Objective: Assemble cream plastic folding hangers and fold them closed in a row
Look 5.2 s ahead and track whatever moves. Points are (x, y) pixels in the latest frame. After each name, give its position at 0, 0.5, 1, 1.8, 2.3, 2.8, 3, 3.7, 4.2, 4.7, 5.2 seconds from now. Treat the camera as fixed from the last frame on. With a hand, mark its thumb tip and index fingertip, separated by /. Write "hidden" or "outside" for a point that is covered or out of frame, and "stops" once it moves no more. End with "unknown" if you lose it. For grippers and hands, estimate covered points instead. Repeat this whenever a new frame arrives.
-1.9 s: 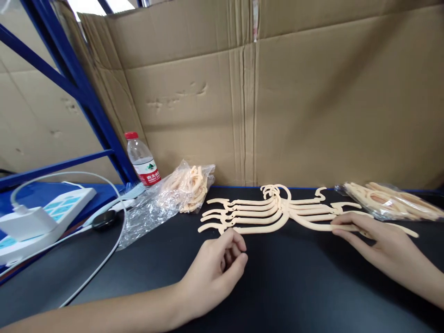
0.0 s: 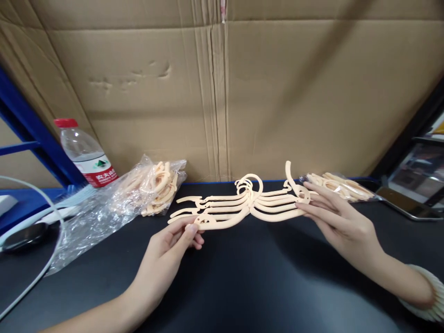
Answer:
cream plastic folding hanger: (250, 209) (256, 231) (262, 255) (247, 279) (243, 274) (243, 263) (245, 257) stops
cream plastic folding hanger: (250, 203) (250, 203) (250, 203) (250, 203) (250, 203) (250, 203) (250, 203) (255, 206) (270, 174) (252, 199) (250, 197)
left hand: (199, 224)/(202, 224) (202, 225)/(204, 222) (231, 227)/(233, 226) (238, 233)/(237, 228) (233, 239)/(237, 226) (241, 294)/(250, 249) (242, 283)/(250, 244) (222, 263)/(240, 249) (213, 235)/(215, 222) (213, 231)/(207, 200) (210, 221)/(212, 215)
right hand: (314, 213)/(298, 207) (311, 212)/(304, 201) (277, 230)/(274, 229) (258, 280)/(253, 255) (260, 271)/(248, 252) (270, 266)/(251, 259) (270, 260)/(252, 255) (288, 214)/(284, 214) (301, 198)/(299, 196) (293, 215)/(289, 213) (304, 201)/(296, 197)

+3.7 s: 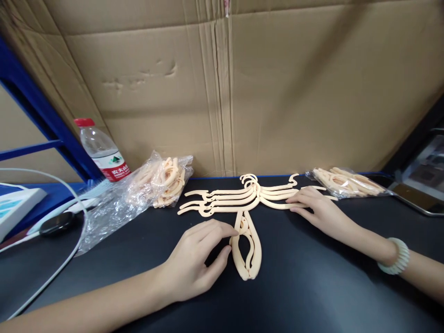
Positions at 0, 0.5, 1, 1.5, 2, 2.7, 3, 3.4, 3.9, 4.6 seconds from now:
cream plastic folding hanger: (259, 199) (274, 168) (255, 191) (253, 190) (252, 189) (261, 249) (259, 263) (262, 270) (283, 231) (273, 238)
left hand: (227, 249)/(243, 237) (218, 224)/(220, 213) (218, 220)/(212, 192) (216, 211)/(218, 207) (217, 212)/(218, 209) (228, 220)/(224, 229) (241, 238)/(240, 238) (248, 244)/(243, 243) (241, 263)/(255, 244) (241, 270)/(255, 269)
right hand: (291, 207)/(288, 207) (304, 191)/(303, 190) (296, 207)/(292, 205) (308, 194)/(299, 190) (310, 199)/(295, 192) (289, 222)/(286, 215) (284, 275)/(254, 244) (287, 301)/(251, 261) (283, 231)/(267, 213) (281, 259)/(262, 231)

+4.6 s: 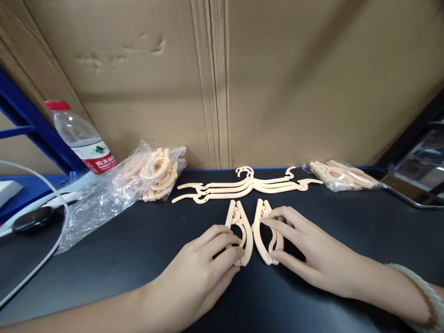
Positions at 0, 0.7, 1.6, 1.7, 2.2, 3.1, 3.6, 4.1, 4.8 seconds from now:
cream plastic folding hanger: (253, 188) (252, 187) (262, 162) (262, 158) (254, 181) (249, 201) (249, 212) (252, 243) (253, 254)
left hand: (235, 266)/(250, 264) (222, 237)/(233, 226) (213, 213)/(211, 198) (210, 211)/(202, 189) (202, 201)/(187, 177) (205, 205)/(199, 192) (206, 204)/(200, 196) (225, 221)/(223, 221) (240, 242)/(242, 239)
right hand: (276, 253)/(257, 225) (298, 186)/(292, 181) (307, 178)/(304, 177) (307, 178)/(305, 177) (304, 185)/(301, 187) (313, 186)/(297, 185) (300, 193)/(294, 189) (285, 229)/(282, 216) (286, 300)/(252, 264)

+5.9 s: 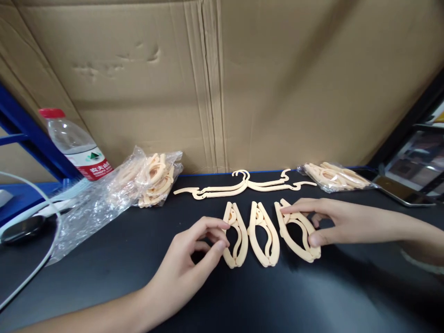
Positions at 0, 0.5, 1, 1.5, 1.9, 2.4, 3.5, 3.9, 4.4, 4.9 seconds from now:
cream plastic folding hanger: (234, 235) (227, 227) (226, 228) stops
cream plastic folding hanger: (298, 231) (285, 229) stops
cream plastic folding hanger: (248, 186) (248, 186) (248, 186) (248, 186) (249, 175) (250, 167) (240, 181) (241, 180) (251, 221) (251, 273)
left hand: (225, 243)/(231, 234) (228, 272)/(243, 267) (217, 238)/(227, 231) (209, 220)/(206, 206) (200, 209)/(194, 202) (201, 209)/(195, 195) (207, 214)/(210, 210) (208, 214)/(211, 210) (201, 208)/(199, 216) (233, 246)/(227, 255)
right hand: (306, 243)/(280, 212) (298, 255)/(272, 211) (297, 190)/(287, 173) (289, 194)/(286, 193) (292, 187)/(293, 188) (298, 186)/(295, 183) (302, 192)/(288, 186) (297, 194)/(286, 187) (300, 189)/(298, 177) (284, 280)/(249, 255)

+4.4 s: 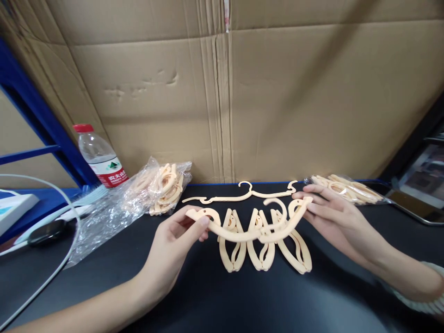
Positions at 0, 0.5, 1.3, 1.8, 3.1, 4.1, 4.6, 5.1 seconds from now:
cream plastic folding hanger: (232, 242) (232, 242) (232, 242) (232, 242) (235, 233) (228, 230) stops
cream plastic folding hanger: (259, 233) (260, 287) (262, 278) (269, 301) (320, 237) (306, 226) stops
left hand: (211, 218)/(209, 226) (241, 258)/(235, 267) (243, 255)/(235, 266) (253, 274)/(243, 279) outside/(271, 266) (239, 314)/(258, 254) (238, 310)/(259, 254) (229, 271)/(248, 244)
right hand: (308, 202)/(305, 190) (293, 297)/(257, 268) (282, 281)/(267, 286) (282, 307)/(253, 304) (332, 267)/(298, 229) (320, 256)/(293, 221) (316, 245)/(292, 217) (287, 193)/(283, 195)

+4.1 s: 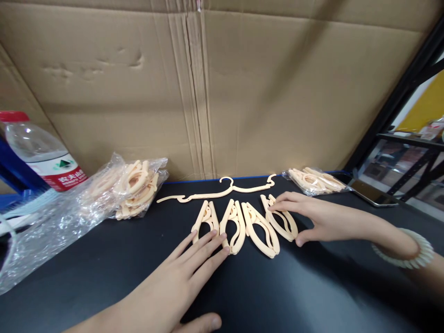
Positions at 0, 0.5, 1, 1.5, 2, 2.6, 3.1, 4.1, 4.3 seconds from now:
cream plastic folding hanger: (232, 188) (232, 188) (232, 189) (243, 157) (223, 194) (223, 220) (233, 219) (233, 274) (232, 266)
left hand: (214, 316)/(235, 252) (213, 312)/(235, 252) (203, 273)/(224, 243) (192, 250)/(200, 229) (174, 215)/(159, 189) (176, 209)/(172, 195) (180, 216)/(187, 209) (211, 251)/(210, 239) (210, 253)/(209, 242)
right hand: (293, 246)/(270, 215) (290, 236)/(269, 211) (265, 188)/(263, 190) (292, 170)/(292, 171) (283, 198)/(281, 198) (281, 205)/(273, 201) (294, 195)/(280, 188) (257, 281)/(239, 273) (259, 292)/(231, 263)

